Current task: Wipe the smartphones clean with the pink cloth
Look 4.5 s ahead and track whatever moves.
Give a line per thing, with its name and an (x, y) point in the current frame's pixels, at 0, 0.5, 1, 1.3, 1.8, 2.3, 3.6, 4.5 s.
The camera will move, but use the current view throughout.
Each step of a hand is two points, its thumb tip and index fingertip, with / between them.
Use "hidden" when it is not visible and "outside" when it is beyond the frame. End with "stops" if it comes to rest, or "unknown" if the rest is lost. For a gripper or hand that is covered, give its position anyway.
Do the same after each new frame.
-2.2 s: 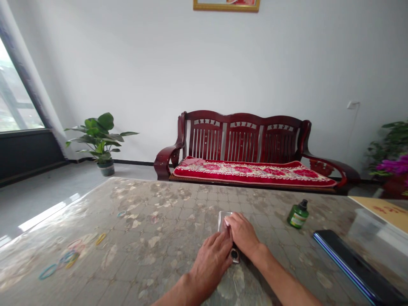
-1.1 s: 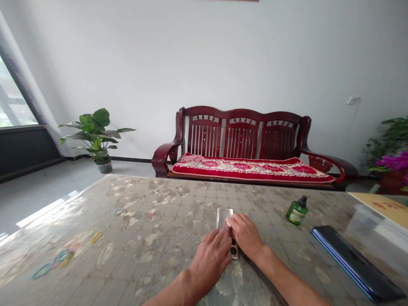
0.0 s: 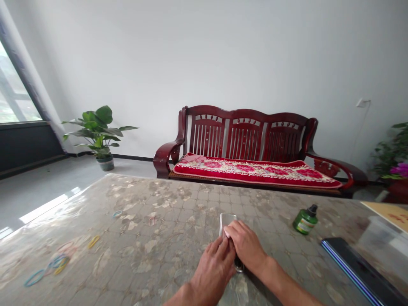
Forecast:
silver-backed smartphone: (229, 240) (230, 241) (230, 241) (230, 240) (230, 240) (230, 242) (224, 233) (234, 251)
small pink cloth: (227, 232) (222, 229) (222, 221) (228, 219) (234, 234) (234, 233) (240, 226) (232, 233)
left hand: (234, 265)/(238, 248) (235, 269)/(238, 250) (235, 270)/(237, 251) (234, 270)/(236, 248) (234, 267)/(235, 251) (220, 234)/(225, 238) (218, 248)/(215, 234) (229, 276)/(238, 263)
right hand: (230, 233)/(228, 239) (226, 228)/(224, 235) (225, 220)/(222, 226) (232, 220)/(228, 225) (240, 234)/(233, 240) (236, 234)/(233, 238) (245, 227)/(236, 224) (238, 235)/(232, 239)

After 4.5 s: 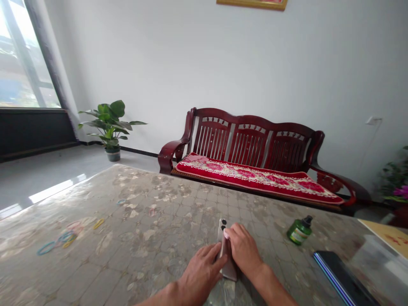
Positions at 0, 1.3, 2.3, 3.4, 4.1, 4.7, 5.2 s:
silver-backed smartphone: (226, 250) (226, 249) (227, 252) (228, 247) (221, 243) (203, 239) (207, 236)
small pink cloth: (226, 233) (228, 231) (218, 227) (230, 219) (231, 213) (210, 225) (220, 224)
left hand: (219, 273)/(229, 261) (221, 275)/(227, 261) (224, 274)/(227, 260) (235, 284)/(226, 244) (216, 268)/(226, 247) (196, 239)/(198, 241) (197, 238)/(198, 239)
right hand: (231, 235)/(225, 239) (233, 234)/(227, 238) (224, 229)/(218, 234) (232, 220)/(228, 223) (233, 215)/(227, 215) (215, 229)/(206, 227) (224, 227)/(217, 220)

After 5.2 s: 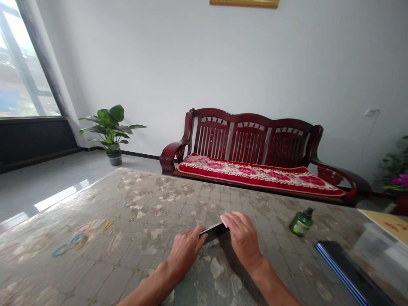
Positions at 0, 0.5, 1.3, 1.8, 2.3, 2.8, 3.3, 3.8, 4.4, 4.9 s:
silver-backed smartphone: (212, 233) (215, 230) (213, 229) (216, 228) (219, 226) (221, 222) (229, 219) (227, 218) (224, 217) (227, 220)
small pink cloth: (224, 220) (230, 216) (211, 225) (235, 213) (237, 212) (242, 214) (245, 208) (242, 209) stops
left hand: (203, 235)/(204, 236) (202, 233)/(203, 232) (201, 231)/(203, 231) (202, 228)/(203, 231) (234, 223)/(230, 222) (230, 216)/(229, 220) (228, 213)/(229, 215) (225, 213)/(226, 215) (218, 207)/(218, 206) (220, 209)/(217, 205)
right hand: (229, 222)/(221, 216) (235, 219)/(228, 213) (215, 228)/(209, 220) (240, 216)/(233, 209) (242, 218)/(235, 209) (244, 217)/(237, 210) (252, 214)/(243, 205) (248, 213)/(239, 204) (237, 211)/(234, 203) (236, 212)/(233, 203)

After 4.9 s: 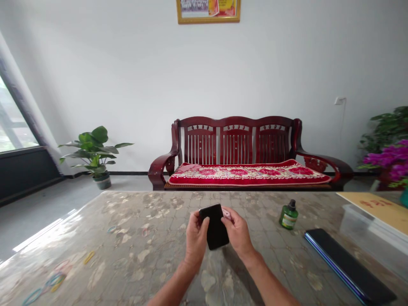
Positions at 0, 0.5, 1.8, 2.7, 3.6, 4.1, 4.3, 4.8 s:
silver-backed smartphone: (214, 227) (208, 232) (208, 237) stops
small pink cloth: (226, 213) (211, 223) (224, 224) (213, 227) (212, 228) (209, 228) (216, 226) (220, 223)
left hand: (206, 218)/(204, 213) (203, 227)/(204, 227) (198, 238)/(198, 235) stops
right hand: (223, 218)/(219, 208) (215, 226)/(206, 219) (229, 228)/(222, 219) (217, 233)/(210, 224) (217, 233)/(209, 224) (214, 233)/(207, 225) (221, 229)/(213, 221) (224, 227)/(217, 218)

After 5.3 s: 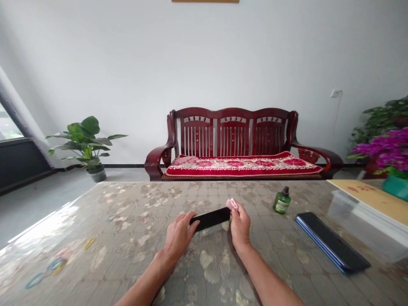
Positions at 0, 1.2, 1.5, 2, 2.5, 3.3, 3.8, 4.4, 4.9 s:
silver-backed smartphone: (209, 219) (209, 213) (204, 228) (210, 234) (215, 233) stops
small pink cloth: (232, 204) (224, 212) (232, 209) (236, 213) (240, 213) stops
dark blue smartphone: (331, 240) (331, 240) (331, 240) (331, 240) (331, 240) (331, 240) (331, 240) (322, 237) (324, 237)
left hand: (196, 222)/(197, 219) (206, 211)/(207, 211) (204, 211)/(204, 214) (206, 222)/(206, 212) (209, 237)/(213, 221) (197, 240)/(202, 225) (198, 238)/(203, 227) (201, 238)/(206, 229) (201, 239)/(207, 229)
right hand: (234, 206)/(231, 200) (230, 214)/(222, 206) (236, 208)/(231, 209) (240, 209)/(236, 201) (224, 220)/(215, 211) (224, 219)/(215, 209) (267, 217)/(260, 206) (314, 238)/(316, 214) (317, 237)/(314, 219)

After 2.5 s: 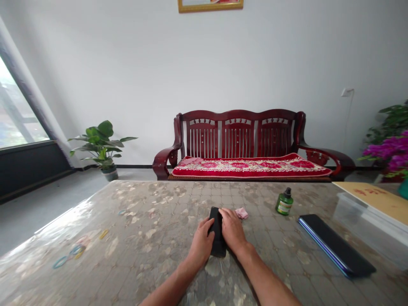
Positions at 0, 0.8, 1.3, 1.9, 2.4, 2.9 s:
dark blue smartphone: (335, 243) (335, 243) (335, 243) (326, 240) (328, 240) hidden
left hand: (211, 234)/(215, 220) (199, 237)/(205, 223) (200, 234)/(206, 225) stops
right hand: (226, 219)/(218, 210) (226, 217)/(217, 208) (267, 216)/(260, 205) (318, 240)/(321, 216) (320, 240)/(319, 222) unknown

